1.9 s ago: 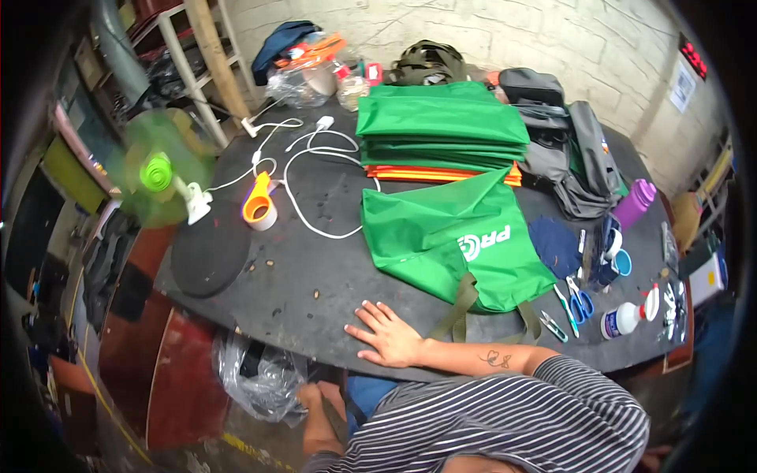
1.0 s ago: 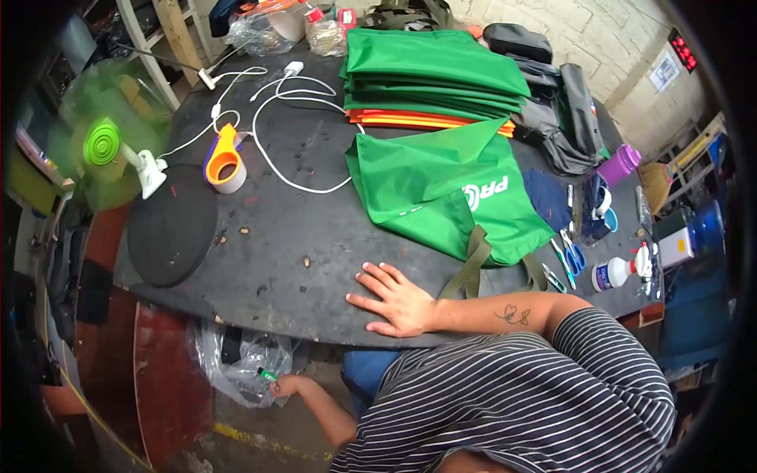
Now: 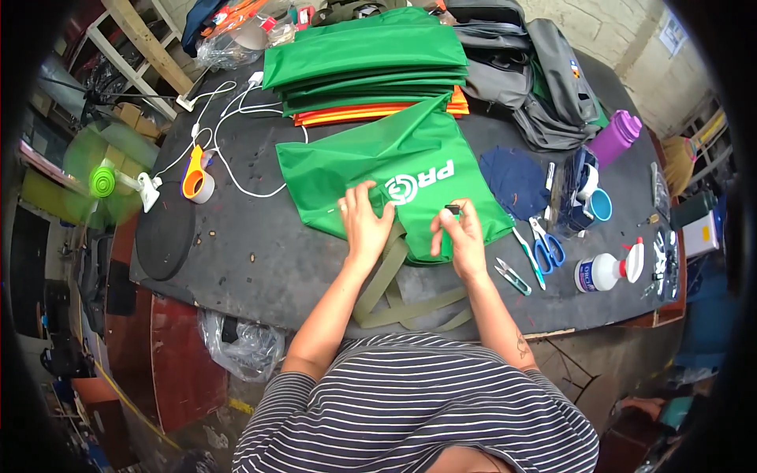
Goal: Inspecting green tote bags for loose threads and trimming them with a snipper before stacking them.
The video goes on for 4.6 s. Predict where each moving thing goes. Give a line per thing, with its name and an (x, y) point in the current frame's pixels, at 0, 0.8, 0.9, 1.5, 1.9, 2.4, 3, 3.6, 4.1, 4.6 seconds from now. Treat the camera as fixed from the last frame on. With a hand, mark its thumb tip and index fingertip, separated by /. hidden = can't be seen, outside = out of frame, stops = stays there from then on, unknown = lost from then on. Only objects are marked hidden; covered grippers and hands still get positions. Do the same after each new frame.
green lighter: (453, 212) (396, 215) (397, 215) (399, 217) (397, 215) (412, 206) (406, 209) (408, 206) (405, 211) (405, 196)
left hand: (389, 207)/(370, 182) (392, 217)/(378, 189) (391, 217)/(377, 189) (392, 221)/(380, 189) (395, 222)/(380, 192) (380, 240)/(376, 233) (380, 240)/(374, 235) (381, 236)/(377, 232) (387, 240)/(385, 228) (382, 239)/(374, 233)
right hand: (443, 211)/(446, 209) (390, 219)/(401, 208) (389, 219)/(401, 208) (392, 222)/(403, 210) (389, 218)/(394, 213) (405, 208)/(415, 202) (402, 211)/(412, 201) (398, 205)/(410, 196) (401, 210)/(413, 199) (386, 197)/(399, 196)

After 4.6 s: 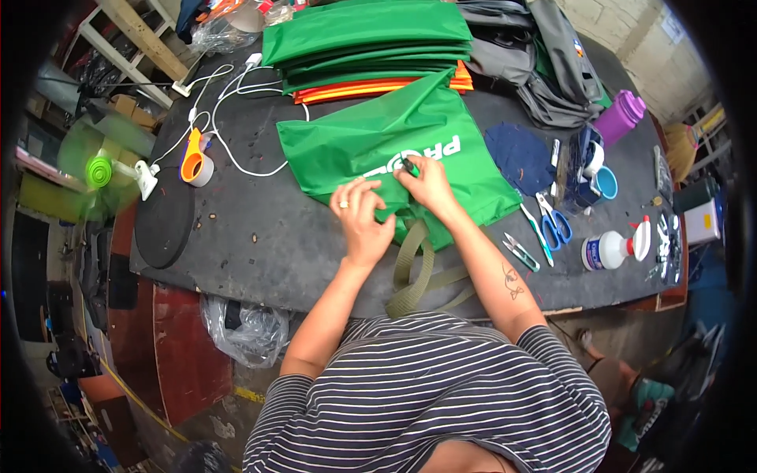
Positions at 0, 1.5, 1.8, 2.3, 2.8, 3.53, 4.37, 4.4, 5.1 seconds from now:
green tote bag with olive handles: (394, 157) (386, 180) (393, 178) (394, 179) (372, 178) (419, 165) (365, 211) (358, 211) (350, 195)
green lighter: (410, 168) (536, 254) stops
left hand: (387, 213)/(379, 207) (340, 232)/(351, 197) (366, 239)/(393, 212) (304, 134)/(310, 131) (445, 238)/(467, 216) (431, 291)/(421, 277) (341, 214)/(340, 195) (334, 217)/(334, 198) (323, 242)/(332, 226)
right hand: (390, 171)/(403, 170) (460, 210)/(467, 199) (451, 197)/(466, 197) (464, 174)/(468, 185) (453, 150)/(446, 175) (500, 89)/(512, 92) (390, 301)/(411, 278) (400, 278)/(425, 255) (475, 102)/(467, 87)

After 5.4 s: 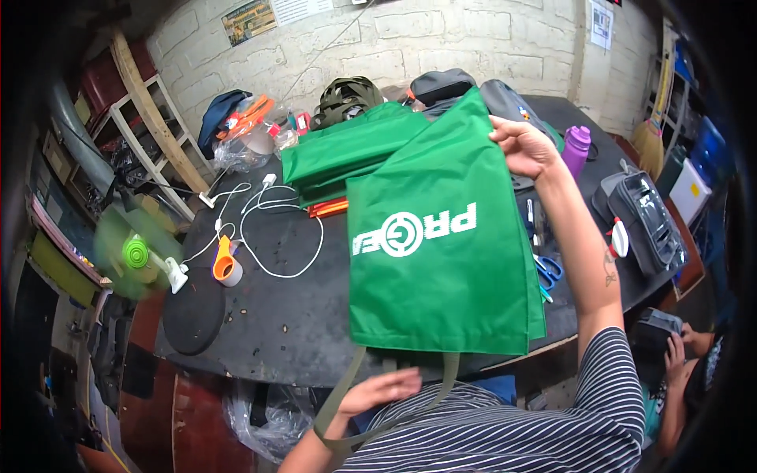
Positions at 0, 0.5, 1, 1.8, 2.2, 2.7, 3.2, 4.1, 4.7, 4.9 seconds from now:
green tote bag with olive handles: (444, 242) (459, 207) (430, 194) (378, 210) (410, 302) (412, 301) (413, 307) (411, 304) (413, 297) (413, 291)
left hand: (399, 391)/(415, 374) (257, 220)/(271, 213) (293, 169)/(292, 177) (237, 322)/(192, 268) (332, 396)/(338, 360) (326, 373)/(317, 361) (324, 358)/(322, 366) (392, 325)/(387, 301) (368, 166)/(381, 185) (377, 172)/(372, 188)
right hand: (493, 137)/(466, 116) (505, 79)/(458, 46) (493, 83)/(515, 103) (556, 193)/(544, 177) (516, 339)/(507, 297) (516, 306)/(516, 304) (512, 307)/(517, 305) (433, 352)/(432, 317) (420, 365)/(415, 334) unknown

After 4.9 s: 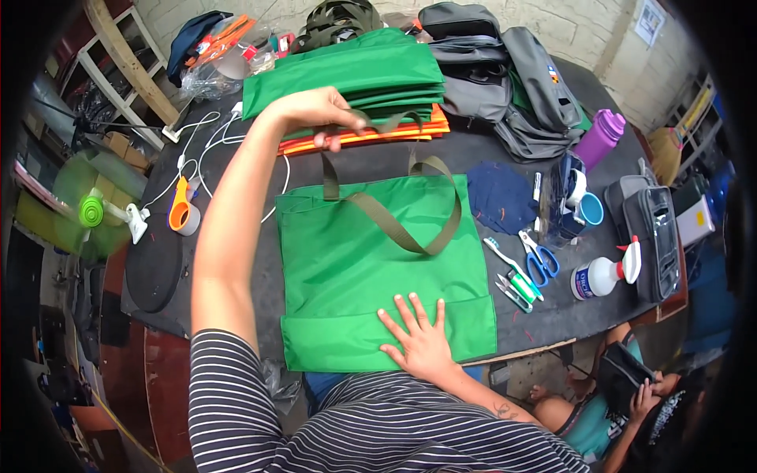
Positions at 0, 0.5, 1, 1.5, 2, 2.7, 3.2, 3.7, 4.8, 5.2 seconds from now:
left hand: (357, 114)/(349, 133) (353, 101)/(354, 75) (375, 186)/(413, 159) (356, 122)/(377, 118) (314, 151)/(320, 147) (275, 172)/(280, 182) (340, 189)/(341, 187) (312, 213)/(305, 198) (308, 226)/(306, 221) (298, 209)/(292, 214)

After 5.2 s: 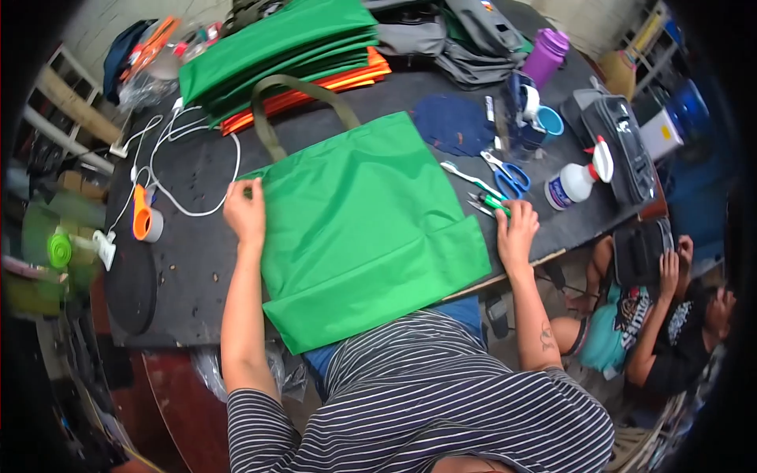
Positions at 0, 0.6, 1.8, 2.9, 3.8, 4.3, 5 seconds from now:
green tote bag with olive handles: (364, 227) (358, 232) (363, 231) (358, 232) (350, 217) stops
green lighter: (493, 203) (488, 201) (285, 183) (498, 212) stops
white and teal toothbrush: (473, 181) (473, 181) (473, 181) (473, 181) (473, 181) (433, 149) (324, 291)
left hand: (257, 179)/(252, 186) (273, 193)/(268, 189) (278, 200)/(273, 195) (294, 300)/(278, 285) (399, 314)/(377, 269) (433, 300)/(423, 256) (436, 300)/(423, 254)
right hand: (499, 213)/(506, 205) (491, 209)/(492, 196) (282, 189)/(294, 171) (506, 196)/(512, 194) (508, 182)/(511, 180) (462, 153)/(460, 156) (348, 265)/(345, 256)

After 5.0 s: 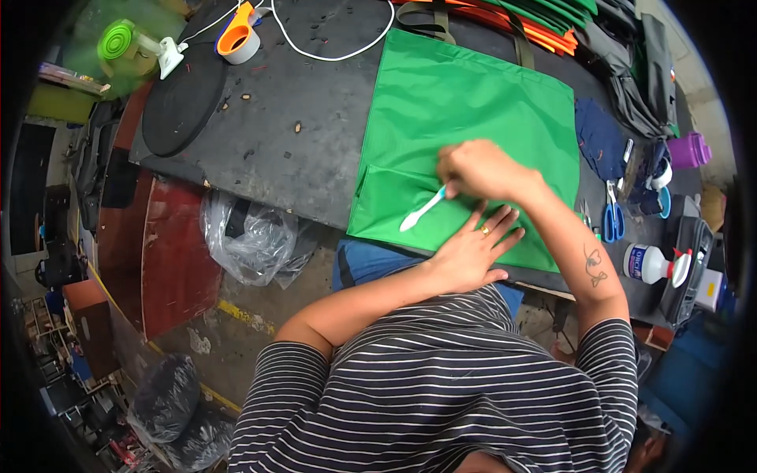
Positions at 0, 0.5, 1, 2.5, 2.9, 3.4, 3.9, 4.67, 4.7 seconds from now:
white and teal toothbrush: (426, 207) (422, 214) (421, 219) (604, 201) (599, 206) (597, 216) stops
left hand: (506, 277)/(524, 229) (507, 276)/(521, 228) (506, 276)/(524, 228) (495, 232)/(524, 196) unknown
right hand: (453, 193)/(455, 183) (448, 200)/(455, 186) (445, 203)/(449, 189) (607, 233)/(611, 215) (598, 220)/(610, 205) (552, 109)/(556, 99) (528, 66)/(526, 61) (516, 253)/(515, 219) (519, 247)/(512, 216)

